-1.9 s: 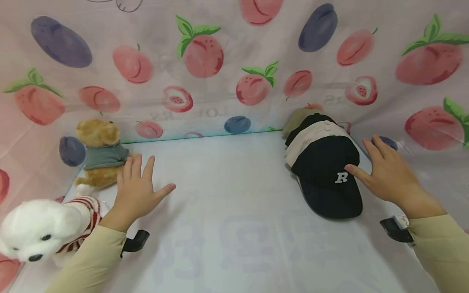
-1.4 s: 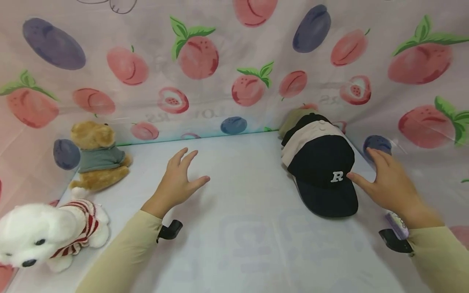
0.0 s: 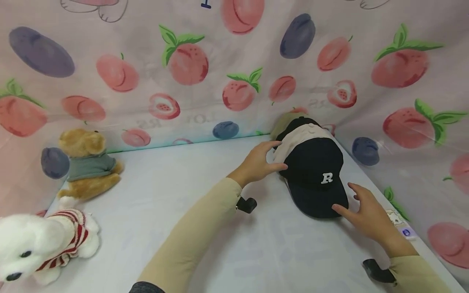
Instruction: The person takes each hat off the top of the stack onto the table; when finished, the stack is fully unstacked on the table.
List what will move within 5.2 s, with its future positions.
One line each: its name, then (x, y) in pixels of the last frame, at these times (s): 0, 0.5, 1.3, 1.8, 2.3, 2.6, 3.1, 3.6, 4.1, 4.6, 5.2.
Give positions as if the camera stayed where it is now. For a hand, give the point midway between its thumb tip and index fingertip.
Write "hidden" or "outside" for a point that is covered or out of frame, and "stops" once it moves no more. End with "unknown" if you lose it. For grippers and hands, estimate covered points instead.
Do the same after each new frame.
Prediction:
black cap with white letter R: (316, 174) (316, 174) (318, 175) (318, 176) (317, 176) (318, 173) (309, 165) (298, 159) (272, 155) (242, 155) (212, 155)
left hand: (285, 154) (298, 154) (306, 153) (305, 153) (305, 154) (307, 151) (296, 143) (285, 135) (257, 131) (226, 132) (194, 132)
right hand: (342, 195) (343, 200) (342, 201) (341, 201) (340, 203) (340, 201) (331, 193) (318, 187) (294, 182) (266, 180) (237, 177)

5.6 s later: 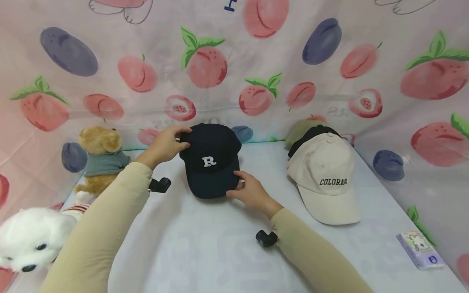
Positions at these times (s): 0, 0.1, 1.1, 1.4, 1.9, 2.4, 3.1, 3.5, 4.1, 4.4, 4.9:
black cap with white letter R: (211, 160) (205, 160) (186, 159) (182, 159) (179, 160) stops
left hand: (192, 138) (186, 139) (169, 138) (164, 137) (164, 138) (166, 141) (163, 142) (175, 141) (214, 148) (232, 154) (260, 160)
right hand: (232, 182) (227, 181) (206, 178) (203, 177) (199, 177) (197, 177) (192, 177) (196, 177) (241, 175) (267, 179) (302, 181)

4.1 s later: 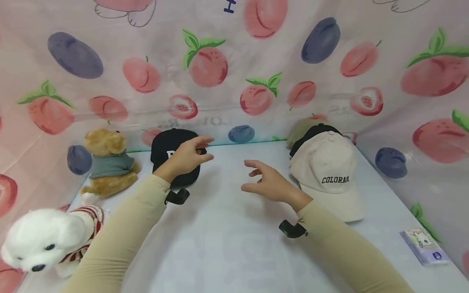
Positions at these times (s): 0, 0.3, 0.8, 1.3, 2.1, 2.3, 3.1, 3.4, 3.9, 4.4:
beige COLORADO cap: (329, 173) (329, 173) (329, 173) (329, 173) (329, 173) (329, 173) (331, 175) (332, 177) (337, 181) (335, 182)
left hand: (216, 147) (233, 153) (261, 159) (282, 163) (304, 162) (308, 163) (310, 164) (312, 165) stops
right hand: (243, 174) (268, 177) (303, 178) (338, 179) (356, 189) (354, 192) (352, 195) (352, 196) (361, 190) (359, 190)

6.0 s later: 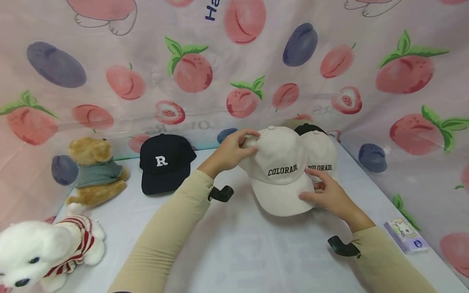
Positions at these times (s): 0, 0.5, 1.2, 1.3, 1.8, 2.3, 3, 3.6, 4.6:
beige COLORADO cap: (279, 169) (257, 170) (233, 168) (231, 167) (224, 165) (222, 164) (220, 161) (219, 159) (218, 154)
left hand: (260, 143) (240, 143) (218, 141) (217, 141) (211, 140) (206, 141) (207, 140) (205, 141) (205, 146)
right hand: (303, 181) (281, 187) (255, 189) (253, 188) (244, 185) (239, 182) (236, 180) (236, 179) (236, 175)

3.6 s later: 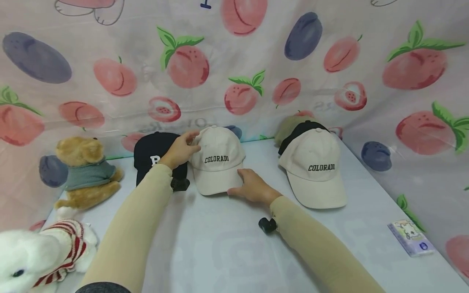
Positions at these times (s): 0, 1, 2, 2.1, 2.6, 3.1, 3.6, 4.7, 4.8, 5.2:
left hand: (202, 139) (201, 145) (206, 146) (210, 147) (238, 152) (263, 157) (274, 154) (290, 159) stops
right hand: (234, 180) (234, 174) (243, 173) (247, 173) (278, 175) (313, 180) (329, 183) (339, 189) stops

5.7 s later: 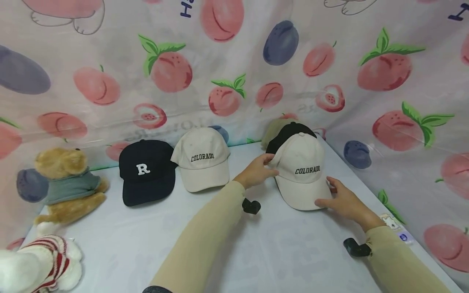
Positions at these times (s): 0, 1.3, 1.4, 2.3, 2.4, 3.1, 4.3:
beige COLORADO cap: (302, 170) (304, 181) (302, 181) (267, 184) (259, 185) (224, 189) (172, 213)
left hand: (278, 163) (283, 167) (281, 167) (244, 167) (237, 168) (204, 166) (165, 176)
right hand: (322, 189) (321, 190) (319, 190) (287, 192) (280, 193) (248, 196) (205, 218)

